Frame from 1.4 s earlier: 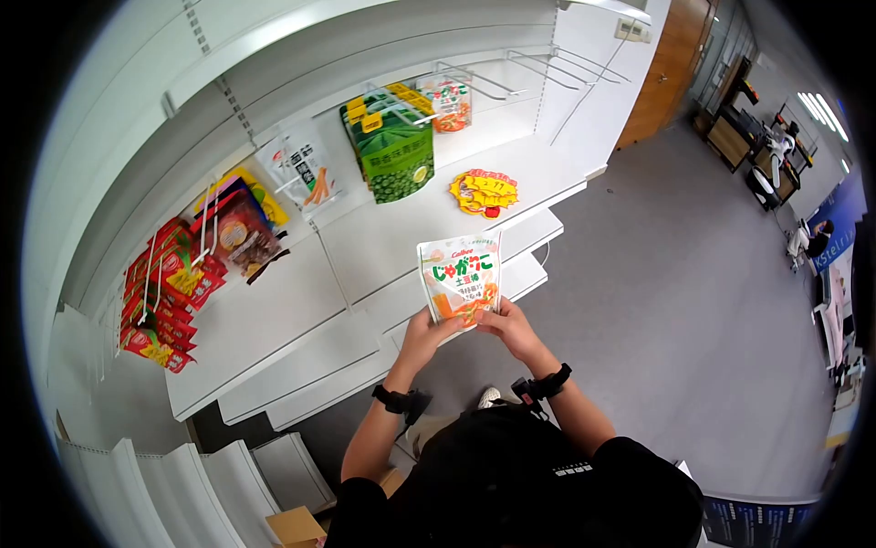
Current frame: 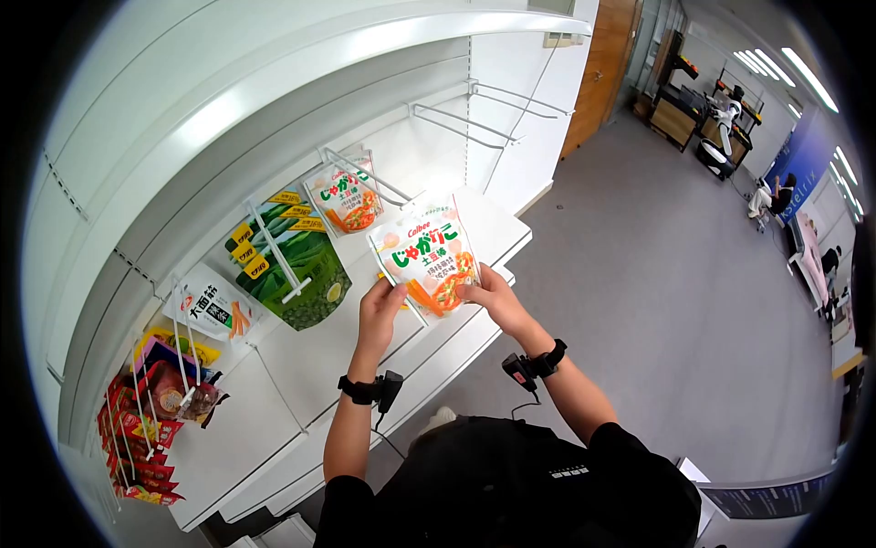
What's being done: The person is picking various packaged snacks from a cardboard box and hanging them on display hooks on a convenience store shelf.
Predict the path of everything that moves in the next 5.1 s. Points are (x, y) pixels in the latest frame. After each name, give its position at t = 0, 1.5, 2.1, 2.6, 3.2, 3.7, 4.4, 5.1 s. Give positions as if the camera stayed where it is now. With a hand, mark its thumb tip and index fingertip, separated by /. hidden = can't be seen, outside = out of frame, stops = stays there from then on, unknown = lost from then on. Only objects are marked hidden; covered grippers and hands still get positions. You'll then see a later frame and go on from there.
white Calbee Jagariko snack pouch: (426, 258) (386, 217) (365, 208) stops
left hand: (402, 288)/(408, 274) (361, 241)/(365, 242) (363, 281)/(365, 281) (362, 314)/(364, 312) (357, 405)/(361, 398) (390, 542)/(389, 529) outside outside
right hand: (460, 288)/(454, 273) (410, 230)/(405, 221) (386, 215)/(381, 212) (390, 219)/(385, 216) (415, 274)/(408, 273) (388, 395)/(379, 393) outside outside

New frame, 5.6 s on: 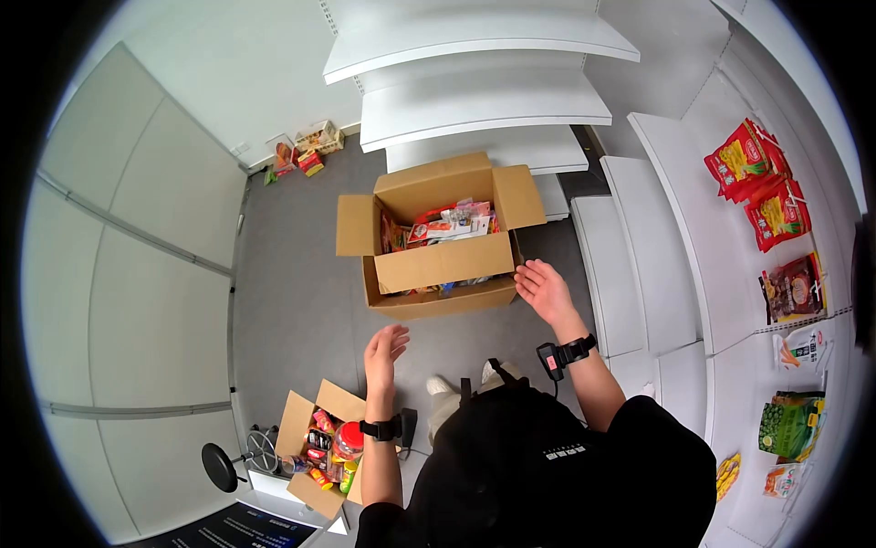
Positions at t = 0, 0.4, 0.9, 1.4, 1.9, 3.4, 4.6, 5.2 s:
white Calbee Jagariko snack pouch: hidden hidden (432, 234) (432, 234) (432, 234) (423, 263) (423, 242) (463, 252)
left hand: (387, 329)/(399, 326) (371, 286)/(385, 288) (361, 245)/(372, 252) (381, 231)/(387, 238) (410, 226)/(412, 233) (423, 268)/(422, 269) (408, 230)/(418, 237) (440, 247)/(448, 246)
right hand: (540, 261)/(529, 265) (530, 246)/(520, 248) (493, 237)/(486, 240) (474, 222)/(472, 238) (477, 225)/(471, 251) (466, 269)/(457, 280) (439, 250)/(443, 245) (486, 261)/(481, 260)

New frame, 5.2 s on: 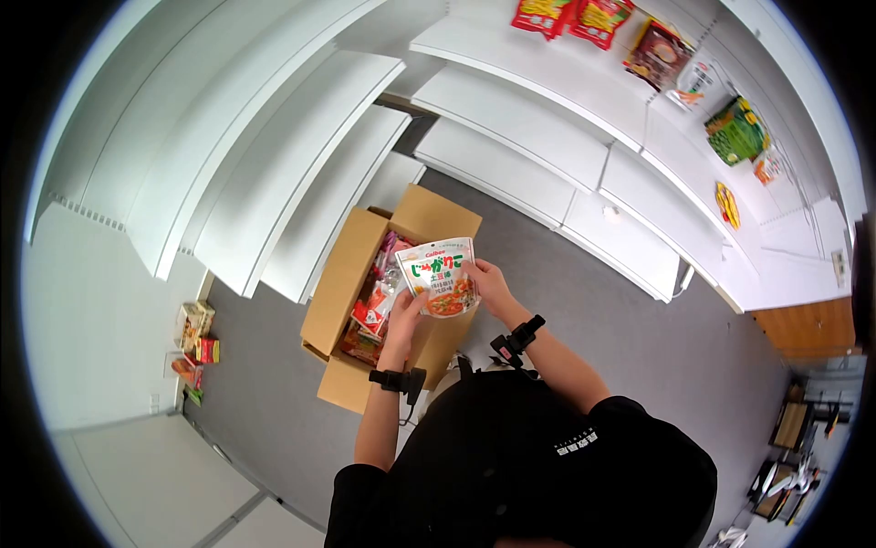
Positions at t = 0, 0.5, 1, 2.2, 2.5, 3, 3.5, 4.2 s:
white Calbee Jagariko snack pouch: (439, 277) (554, 276) (666, 278) (739, 261) (750, 254) (751, 226) (778, 207) (780, 196)
left hand: (423, 294)/(423, 286) (550, 306)/(544, 293) (656, 300)/(645, 293) (722, 280)/(723, 277) (736, 268)/(736, 269) (737, 243)/(736, 240) (769, 223)/(767, 219) (773, 211)/(770, 207)
right hand: (465, 263)/(458, 266) (582, 272)/(570, 271) (679, 311)/(662, 303) (745, 283)/(735, 277) (754, 275)/(746, 269) (759, 246)/(753, 239) (782, 227)/(778, 221) (785, 216)/(780, 210)

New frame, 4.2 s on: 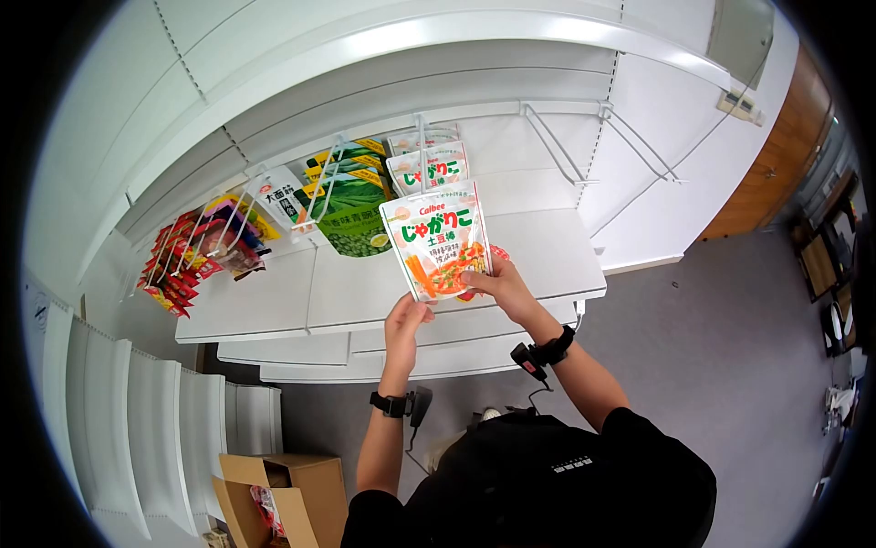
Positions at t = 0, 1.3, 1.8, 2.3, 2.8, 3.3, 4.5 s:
white Calbee Jagariko snack pouch: (439, 242) (437, 204) stops
left hand: (421, 305)/(427, 291) (350, 379)/(351, 364) (298, 445)/(301, 430) (272, 525)/(272, 514) outside outside (261, 533)/(264, 533)
right hand: (467, 275)/(461, 263) (456, 242)/(459, 234) (430, 328)/(428, 321) (336, 399)/(336, 396) (275, 450)/(276, 449) (242, 466)/(244, 466) (239, 477)/(241, 479)

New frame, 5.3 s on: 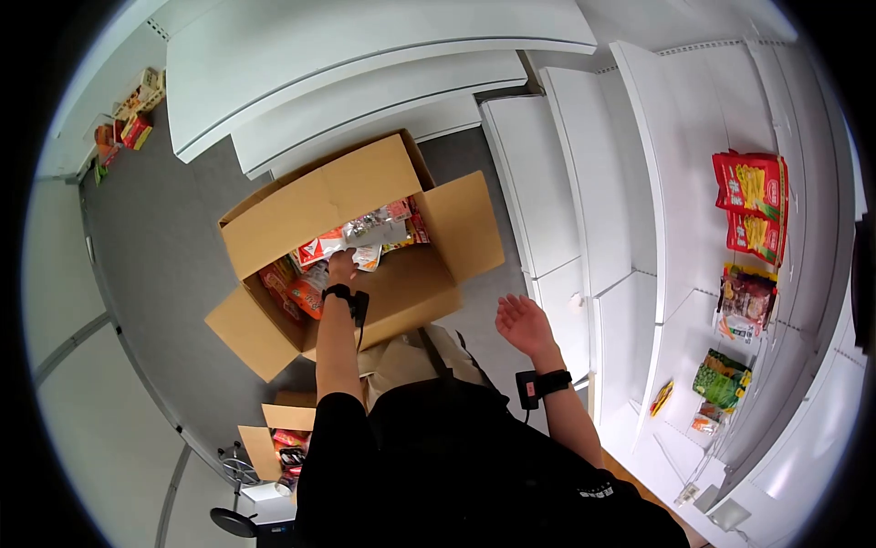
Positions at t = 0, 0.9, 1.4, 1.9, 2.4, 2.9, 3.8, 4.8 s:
clear candy bag with pink header: (374, 221) (366, 230) (382, 232) (355, 270) (420, 322) (506, 351) (629, 427) (664, 383)
left hand: (352, 249)/(354, 251) (344, 225)/(345, 222) (354, 246)/(356, 243) (334, 288)/(340, 284) (353, 356)/(363, 353) (426, 356)/(433, 358) (585, 414)/(594, 396) (660, 372)/(659, 368)
right hand: (523, 299)/(512, 297) (509, 291)/(497, 292) (494, 298)/(482, 299) (460, 303)/(449, 308) (492, 302)/(479, 304) (547, 343)/(540, 351) (627, 426)/(620, 418) (669, 392)/(665, 385)

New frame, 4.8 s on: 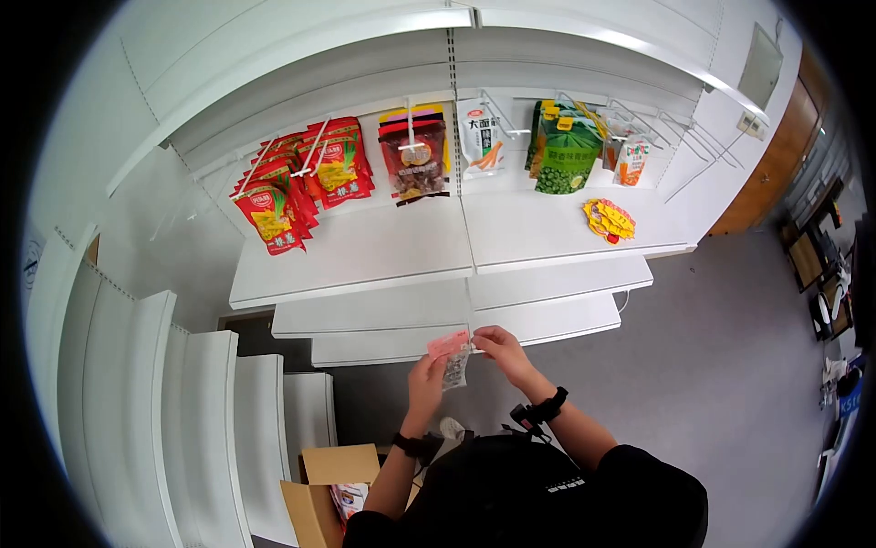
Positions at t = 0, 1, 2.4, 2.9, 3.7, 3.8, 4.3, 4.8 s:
clear candy bag with pink header: (452, 359) (412, 258) (416, 169) stops
left hand: (442, 360)/(444, 354) (409, 295)/(397, 276) (396, 284)/(384, 265) unknown
right hand: (478, 338)/(474, 338) (425, 229)/(419, 232) (428, 150)/(424, 151) (432, 146)/(429, 147) (469, 239)/(463, 244) (470, 247)/(464, 253) (483, 263)/(477, 267) (536, 287)/(530, 288)

